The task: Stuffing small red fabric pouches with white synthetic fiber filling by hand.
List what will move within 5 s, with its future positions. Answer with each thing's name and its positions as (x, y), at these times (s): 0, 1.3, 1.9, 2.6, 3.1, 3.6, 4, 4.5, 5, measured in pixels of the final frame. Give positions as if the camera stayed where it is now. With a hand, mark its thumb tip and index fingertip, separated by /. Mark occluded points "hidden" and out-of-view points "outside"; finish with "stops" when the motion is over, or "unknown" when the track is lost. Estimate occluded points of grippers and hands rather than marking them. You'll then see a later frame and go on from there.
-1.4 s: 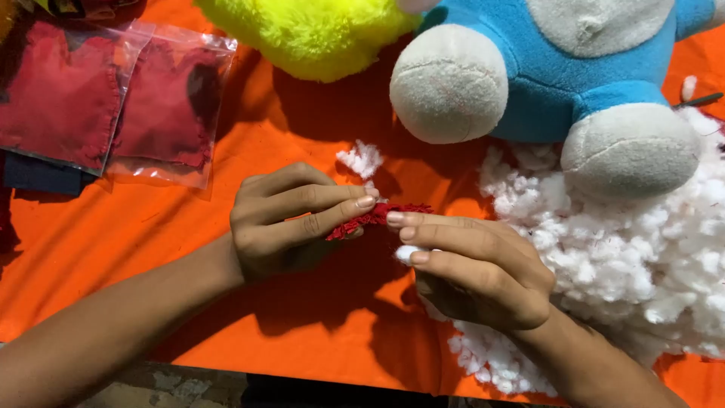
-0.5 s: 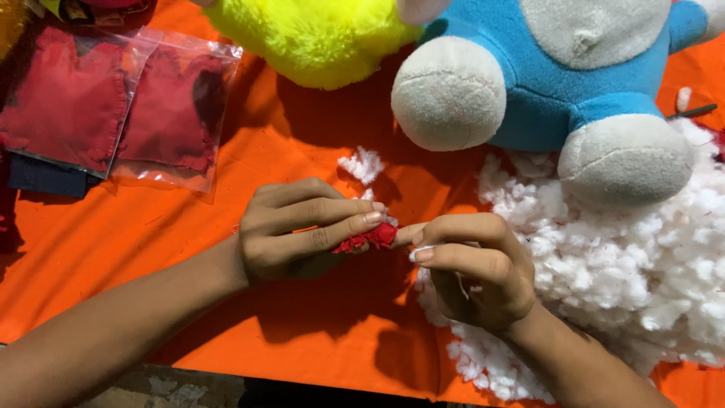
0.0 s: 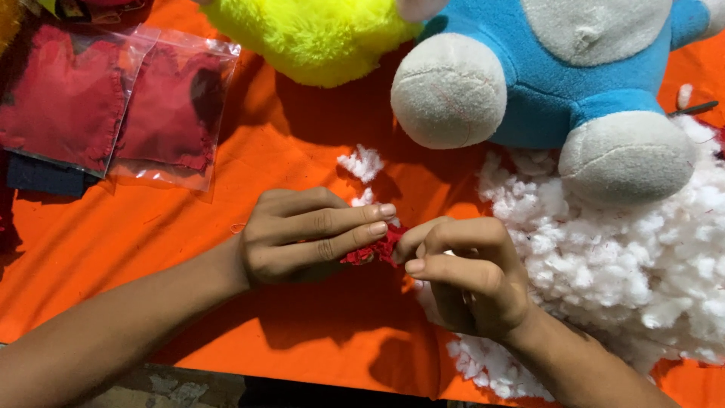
small red fabric pouch: (378, 248) (376, 273) (380, 253) (383, 254) (373, 267) (384, 225) (382, 209) (381, 207) (387, 227)
left hand: (359, 245)/(382, 226) (371, 272)/(380, 260) (353, 258)/(377, 247) (356, 260)/(376, 248) (352, 259)/(373, 249) (271, 312)/(377, 201) (363, 227)/(371, 193) (360, 221)/(367, 191) (354, 238)/(382, 201)
right hand: (424, 263)/(420, 267) (430, 279)/(426, 268) (402, 278)/(402, 262) (379, 269)/(385, 245) (396, 261)/(382, 243) (398, 234)/(412, 226) (399, 224)/(422, 211) (397, 229)/(412, 220) (394, 233)/(413, 228)

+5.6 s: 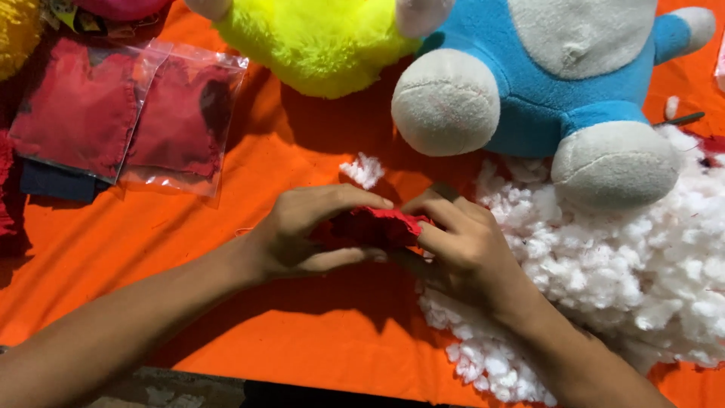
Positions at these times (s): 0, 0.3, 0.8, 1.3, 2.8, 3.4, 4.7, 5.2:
small red fabric pouch: (376, 227) (369, 224) (365, 226) (364, 222) (367, 221) (370, 227) (359, 162) (375, 265)
small white fiber tuft: hidden hidden hidden hidden hidden hidden (450, 177) (442, 222)
left hand: (384, 248)/(389, 204) (378, 245)/(377, 205) (374, 240)/(367, 201) (376, 241)/(366, 199) (369, 237)/(358, 196) (375, 244)/(363, 203) (351, 180)/(319, 137) (363, 261)/(373, 249)
right hand: (381, 239)/(418, 245) (386, 237)/(425, 245) (379, 248)/(398, 247) (389, 251)/(393, 247) (373, 259)/(405, 255) (384, 261)/(385, 252) (449, 178)/(459, 177) (444, 231)/(458, 228)

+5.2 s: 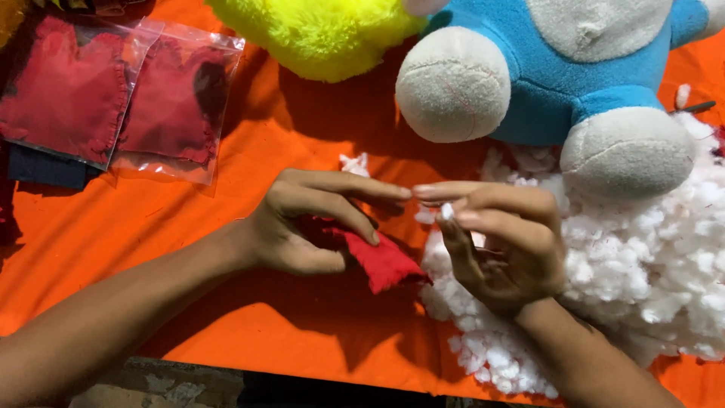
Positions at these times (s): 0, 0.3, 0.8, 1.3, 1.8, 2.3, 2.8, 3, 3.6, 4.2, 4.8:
small red fabric pouch: (376, 256) (358, 210) (348, 206) (352, 214) (363, 215) (375, 231) (374, 229) (375, 227) (380, 238) (381, 242) (308, 121)
small white fiber tuft: (446, 212) (408, 223) hidden hidden hidden hidden hidden hidden hidden hidden hidden
left hand: (364, 252)/(374, 239) (360, 202)/(359, 191) (371, 209)/(361, 190) (365, 236)/(387, 200) (369, 220)/(380, 205) (365, 232)/(381, 209) (376, 227)/(384, 213) (373, 222)/(378, 212) (383, 229)/(389, 217) (386, 241)/(397, 226) (300, 126)/(279, 123)
right hand: (449, 221)/(464, 219) (424, 239)/(423, 229) (403, 231)/(423, 194) (383, 249)/(415, 183) (393, 236)/(401, 215) (382, 258)/(392, 236) (379, 243)/(399, 253) (378, 245)/(388, 245) (382, 247)/(421, 263) (371, 262)/(400, 257) (383, 240)/(399, 175)

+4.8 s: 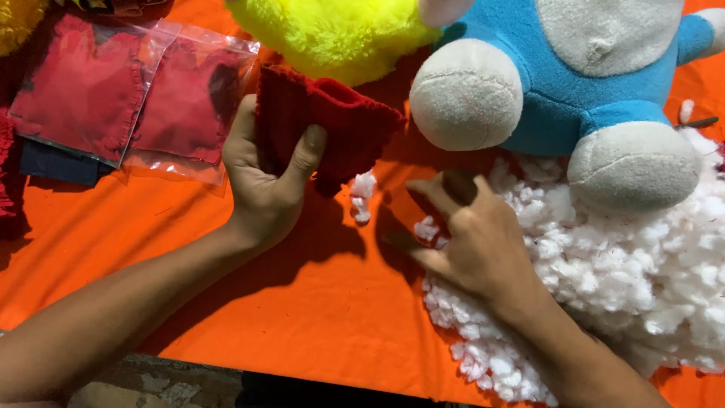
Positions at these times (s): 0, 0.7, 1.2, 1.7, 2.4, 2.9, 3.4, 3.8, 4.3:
small red fabric pouch: (323, 125) (355, 176) (382, 220) (380, 196) (382, 204) (386, 230) (381, 245) (382, 223) (378, 216)
fluffy white fiber clump: (362, 186) (413, 192) (383, 206) (378, 175) (379, 183) (384, 201) (382, 209) (371, 184) (368, 179)
lumpy white fiber tuft: (360, 211) (430, 213) (426, 225) (436, 212) (433, 222) (434, 195) (438, 205) (446, 206) (426, 203)
left hand: (314, 129)/(294, 126) (346, 181)/(344, 166) (385, 233)/(388, 224) (367, 201)/(385, 190) (367, 208)/(385, 200) (373, 234)/(395, 217) (369, 239)/(396, 221) (362, 224)/(389, 195) (366, 209)/(387, 189)
right hand: (390, 244)/(407, 181) (407, 210)/(419, 197) (418, 219)/(420, 193) (453, 216)/(433, 191) (423, 239)/(427, 232) (419, 227)/(431, 200) (424, 229)/(439, 205) (442, 229)/(443, 217) (433, 214)/(426, 198)

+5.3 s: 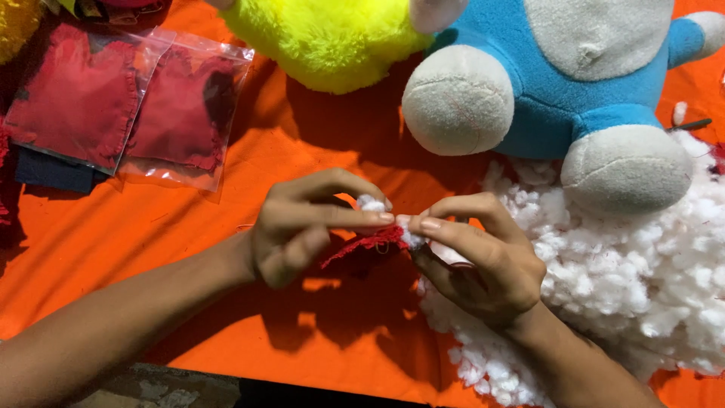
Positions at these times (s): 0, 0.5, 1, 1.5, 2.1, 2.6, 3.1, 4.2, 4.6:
small red fabric pouch: (374, 243) (379, 264) (364, 271) (376, 262) (380, 277) (381, 278) (383, 282) (395, 266) (381, 245)
fluffy white fiber clump: (370, 204) (367, 229) (367, 216) (363, 230) (369, 245) (369, 243) (368, 248) (388, 231) (371, 213)
lumpy white fiber tuft: (410, 232) (393, 240) (388, 255) (389, 258) (388, 272) (387, 268) (387, 273) hidden hidden
left hand: (319, 232)/(382, 221) (374, 263)/(385, 249) (371, 244)/(379, 229) (365, 256)/(375, 240) (367, 268)/(379, 257) (369, 266)/(379, 252) (366, 274)/(380, 260) (375, 287)/(401, 239) (366, 238)/(377, 228)
right hand: (414, 241)/(428, 222) (416, 284)/(394, 257) (395, 260)/(404, 238) (400, 279)/(421, 269) (394, 281)/(396, 272) (394, 282)/(406, 277) (394, 285)/(395, 276) (418, 293)/(443, 275) (394, 264)/(411, 257)

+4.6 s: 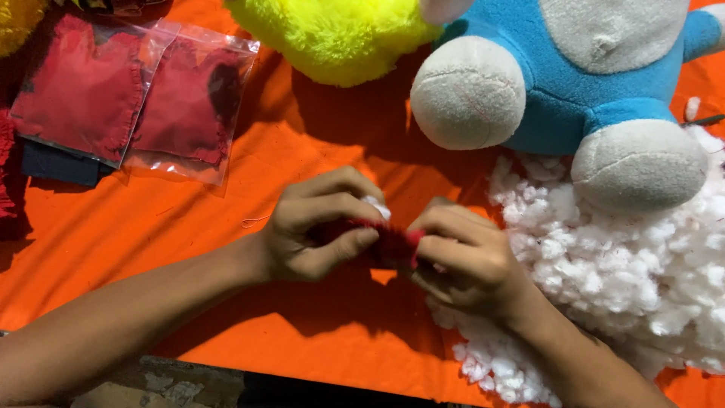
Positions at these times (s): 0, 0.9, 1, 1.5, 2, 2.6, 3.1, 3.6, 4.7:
small red fabric pouch: (385, 240) (377, 238) (377, 240) (372, 253) (378, 253) (387, 222) (383, 223) (386, 213) (388, 226)
fluffy white fiber clump: (376, 207) (375, 205) (375, 207) (383, 221) (385, 223) (381, 205) hidden hidden (386, 188)
left hand: (371, 233)/(382, 223) (380, 232)/(397, 215) (380, 234)/(398, 216) (383, 252)/(406, 232) (385, 253)/(406, 238) (385, 222)/(400, 200) (392, 249)/(405, 198) (391, 229)/(401, 205) (379, 212)/(410, 186)
right hand: (399, 259)/(416, 253) (391, 259)/(390, 242) (382, 266)/(392, 249) (372, 289)/(395, 274) (379, 284)/(398, 278) (397, 260)/(412, 259) (406, 259)/(416, 248) (398, 237)/(408, 214) (399, 257)/(406, 256)

